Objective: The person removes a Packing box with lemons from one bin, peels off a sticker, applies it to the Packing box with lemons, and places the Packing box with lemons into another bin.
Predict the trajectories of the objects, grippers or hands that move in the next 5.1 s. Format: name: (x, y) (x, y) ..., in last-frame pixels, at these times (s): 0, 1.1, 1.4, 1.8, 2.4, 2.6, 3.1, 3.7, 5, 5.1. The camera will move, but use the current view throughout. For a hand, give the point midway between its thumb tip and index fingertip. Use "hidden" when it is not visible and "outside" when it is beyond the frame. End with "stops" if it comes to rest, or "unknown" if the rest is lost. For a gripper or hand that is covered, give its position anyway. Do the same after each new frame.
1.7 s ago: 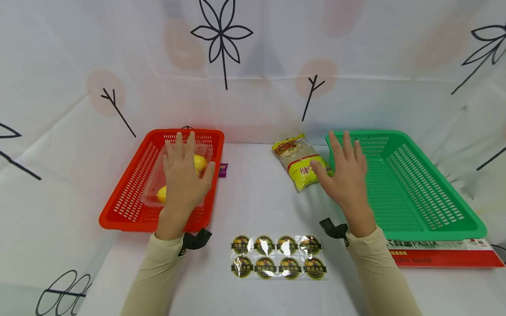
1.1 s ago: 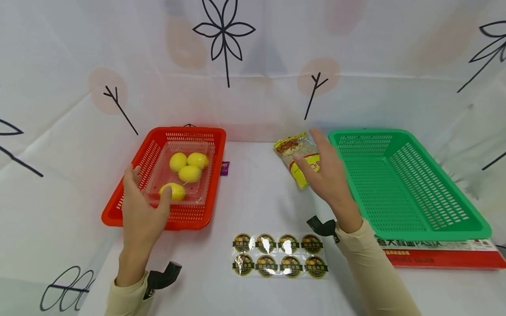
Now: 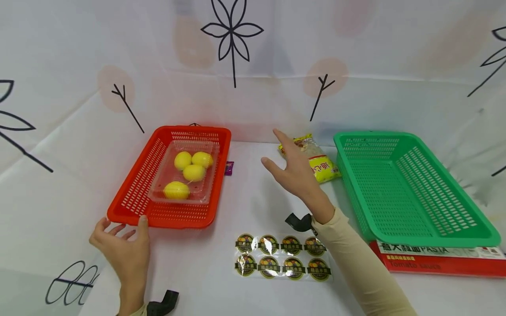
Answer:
clear plastic box of lemons: (187, 172) (187, 172) (187, 172) (187, 172) (187, 172) (187, 172) (187, 172) (184, 173) (177, 172) (176, 171)
left hand: (129, 217) (144, 214) stops
right hand: (274, 145) (242, 141) (231, 139) (219, 142) (208, 144) (207, 144) (209, 150) (212, 154) (208, 159) (206, 159)

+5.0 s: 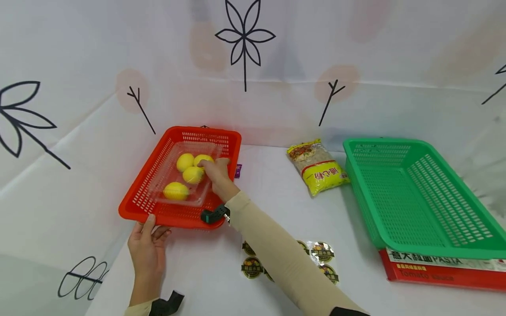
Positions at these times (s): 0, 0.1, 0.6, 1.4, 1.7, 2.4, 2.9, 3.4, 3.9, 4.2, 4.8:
clear plastic box of lemons: (187, 173) (186, 172) (183, 174) (178, 165) (180, 160) (190, 156) (196, 155) (201, 155) (208, 158) (213, 158) (221, 162)
right hand: (217, 161) (215, 160) (210, 159) (209, 153) (212, 147) (226, 140) (232, 140) (238, 140) (246, 142) (250, 142) (258, 146)

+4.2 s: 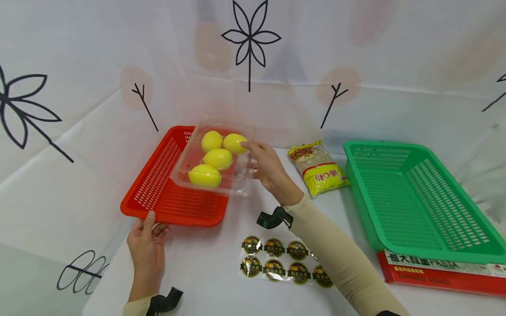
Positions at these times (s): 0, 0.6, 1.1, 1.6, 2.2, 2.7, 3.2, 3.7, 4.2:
clear plastic box of lemons: (216, 157) (224, 161) (234, 163) (244, 166) (257, 169) (265, 173) (270, 180) (274, 187) (273, 192)
right hand: (253, 142) (261, 147) (271, 149) (280, 153) (293, 158) (300, 162) (305, 169) (308, 178) (308, 182)

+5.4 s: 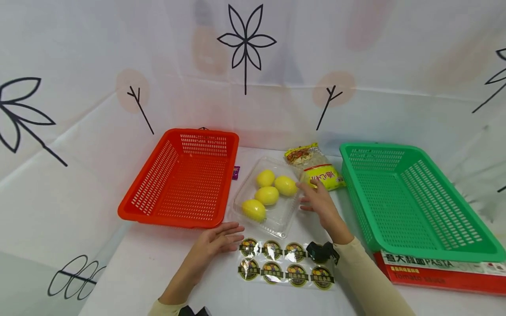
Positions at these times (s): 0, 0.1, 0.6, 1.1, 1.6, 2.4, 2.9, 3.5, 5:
clear plastic box of lemons: (269, 197) (268, 196) (269, 197) (271, 198) (274, 199) (279, 200) stops
sheet of round stickers: (285, 262) (285, 262) (285, 262) (285, 262) (285, 262) (285, 262) (285, 262) (285, 262) (286, 249)
round black and gold sticker: (248, 269) (248, 269) (248, 269) (248, 269) (248, 269) (248, 269) (248, 269) (248, 269) (250, 252)
left hand: (243, 233) (246, 233) (251, 232) (248, 225) (247, 222) (247, 218) (249, 217) (250, 220) (256, 236)
right hand: (313, 182) (313, 178) (313, 178) (319, 188) (322, 192) (322, 200) (323, 202) (325, 206) (326, 243)

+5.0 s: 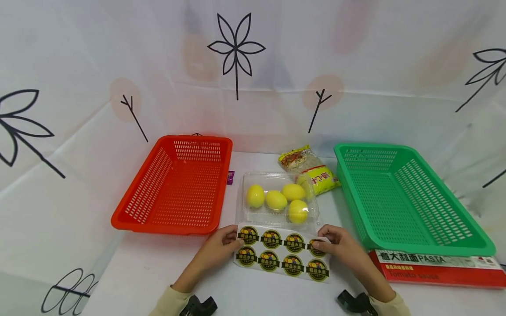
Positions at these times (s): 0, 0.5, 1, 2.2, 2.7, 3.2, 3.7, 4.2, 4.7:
round black and gold sticker: (246, 256) (253, 265) stops
left hand: (252, 240) (257, 251) stops
right hand: (322, 245) (325, 238) (326, 233) (273, 256) (269, 258) (270, 256) (270, 259) stops

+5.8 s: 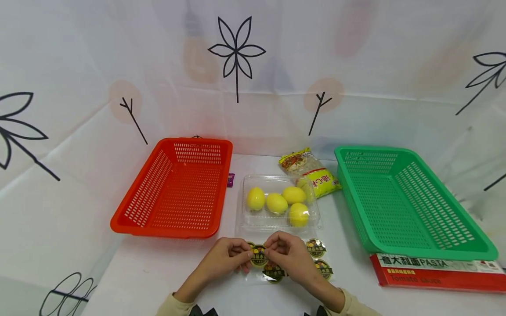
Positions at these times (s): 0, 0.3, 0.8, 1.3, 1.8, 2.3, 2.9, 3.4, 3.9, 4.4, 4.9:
round black and gold sticker: (259, 255) (260, 254) (259, 253) (263, 241) (268, 226) (270, 210) (275, 199) (276, 194) stops
left hand: (260, 259) (260, 257) (261, 255) (264, 242) (268, 223) (270, 208) (275, 197) stops
right hand: (270, 251) (272, 251) (273, 250) (277, 238) (283, 222) (286, 208) (290, 195) (290, 191) stops

